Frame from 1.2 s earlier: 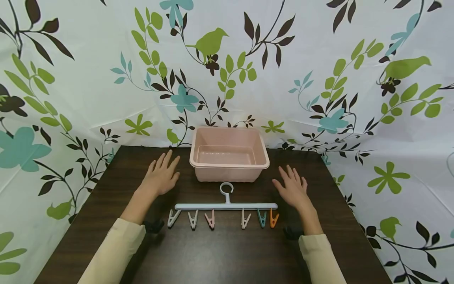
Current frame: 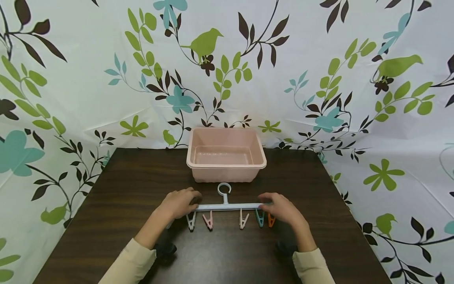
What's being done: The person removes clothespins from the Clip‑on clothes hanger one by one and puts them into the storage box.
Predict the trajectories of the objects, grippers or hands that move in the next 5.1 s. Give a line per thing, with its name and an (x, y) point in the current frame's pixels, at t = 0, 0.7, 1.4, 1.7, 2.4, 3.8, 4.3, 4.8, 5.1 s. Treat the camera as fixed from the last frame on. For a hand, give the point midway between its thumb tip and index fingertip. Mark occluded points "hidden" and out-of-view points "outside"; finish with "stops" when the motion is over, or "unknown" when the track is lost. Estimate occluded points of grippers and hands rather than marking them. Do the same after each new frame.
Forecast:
light blue clip-on hanger: (226, 207) (225, 207) (225, 207) (225, 207) (230, 207) (229, 192) (228, 186) (228, 181) (228, 177)
orange clothespin: (271, 221) (271, 221) (271, 221) (271, 221) (275, 225) hidden hidden hidden (272, 181)
teal clothespin: (260, 219) (260, 219) (260, 219) (260, 219) (262, 222) hidden hidden hidden (259, 180)
beige clothespin: (243, 220) (243, 220) (243, 220) (243, 220) (245, 221) (245, 204) (244, 195) (245, 189) (245, 184)
left hand: (196, 205) (195, 210) (194, 212) (194, 212) (197, 213) (197, 198) (197, 193) (199, 187) (198, 184)
right hand: (258, 206) (254, 210) (255, 211) (255, 211) (260, 211) (262, 197) (261, 190) (262, 180) (279, 167)

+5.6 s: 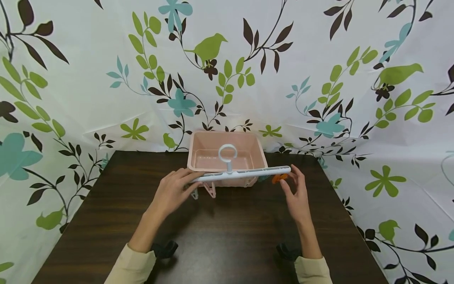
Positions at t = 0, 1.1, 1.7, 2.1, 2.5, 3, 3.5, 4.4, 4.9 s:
light blue clip-on hanger: (231, 174) (231, 169) (229, 166) (227, 165) (226, 166) (224, 167) (222, 168) (217, 168) (218, 165)
orange clothespin: (279, 178) (287, 174) (290, 171) (289, 171) (290, 171) (291, 173) (290, 174) (287, 172) (285, 166)
teal clothespin: (263, 178) (268, 173) (268, 169) (267, 167) (266, 169) (265, 170) (263, 172) (259, 172) (259, 166)
beige clothespin: (249, 182) (251, 175) (250, 173) (249, 172) (248, 173) (246, 174) (244, 175) (240, 175) (241, 170)
left hand: (200, 181) (200, 175) (197, 173) (194, 172) (192, 173) (191, 173) (187, 174) (183, 173) (183, 172)

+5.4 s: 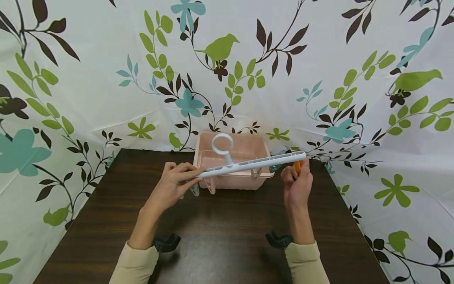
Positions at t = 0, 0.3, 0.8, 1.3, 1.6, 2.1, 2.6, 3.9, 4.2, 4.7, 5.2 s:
light blue clip-on hanger: (231, 167) (229, 167) (224, 165) (223, 167) (225, 168) (222, 167) (217, 160) (210, 155) (209, 154) (207, 153) (205, 150)
orange clothespin: (298, 166) (297, 168) (293, 171) (295, 172) (293, 172) (293, 173) (290, 169) (243, 157) hidden hidden hidden
teal clothespin: (275, 167) (272, 167) (266, 169) (266, 171) (266, 174) (264, 174) (260, 166) (252, 160) (251, 159) (250, 156) (249, 153)
beige clothespin: (255, 173) (253, 172) (248, 172) (247, 174) (245, 176) (243, 175) (239, 170) (232, 166) (231, 165) (230, 162) (229, 160)
left hand: (198, 178) (197, 174) (191, 170) (189, 171) (189, 172) (189, 171) (185, 167) (177, 163) (175, 164) stops
right hand: (300, 161) (301, 169) (295, 173) (296, 174) (295, 172) (295, 174) (290, 167) (239, 153) (240, 154) (247, 146) (250, 152)

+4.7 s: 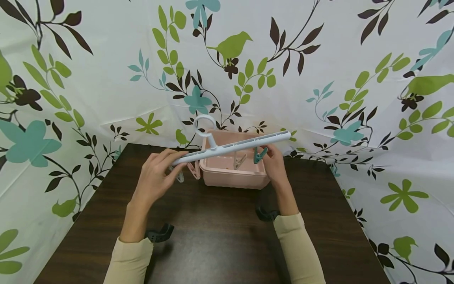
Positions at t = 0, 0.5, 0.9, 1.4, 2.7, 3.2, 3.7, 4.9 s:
right hand: (255, 145) (258, 151) (254, 155) (248, 156) (254, 151) (255, 150) (259, 152) (268, 156)

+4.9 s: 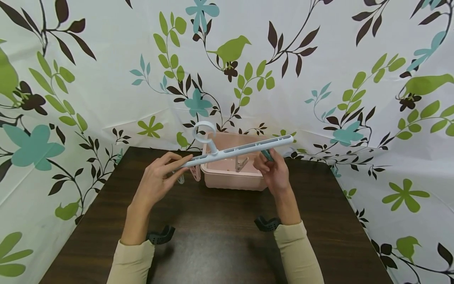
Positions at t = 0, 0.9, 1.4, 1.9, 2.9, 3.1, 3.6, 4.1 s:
right hand: (267, 156) (269, 159) (271, 160) (272, 161) (268, 149) (266, 146) (251, 136) (244, 149)

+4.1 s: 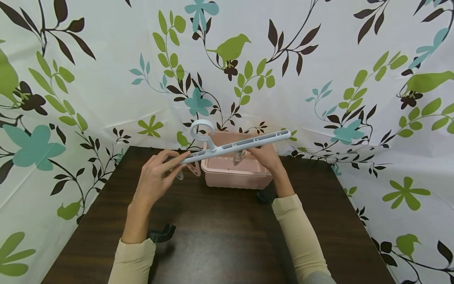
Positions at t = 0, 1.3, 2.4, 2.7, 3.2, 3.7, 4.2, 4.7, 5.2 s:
beige clothespin: (238, 158) (239, 158) (238, 157) (238, 157) (239, 156) (241, 155) (243, 154) (247, 152) (250, 155)
right hand: (244, 148) (245, 147) (232, 163) (233, 161) (235, 160) (239, 156) (241, 153) (246, 149) (250, 156)

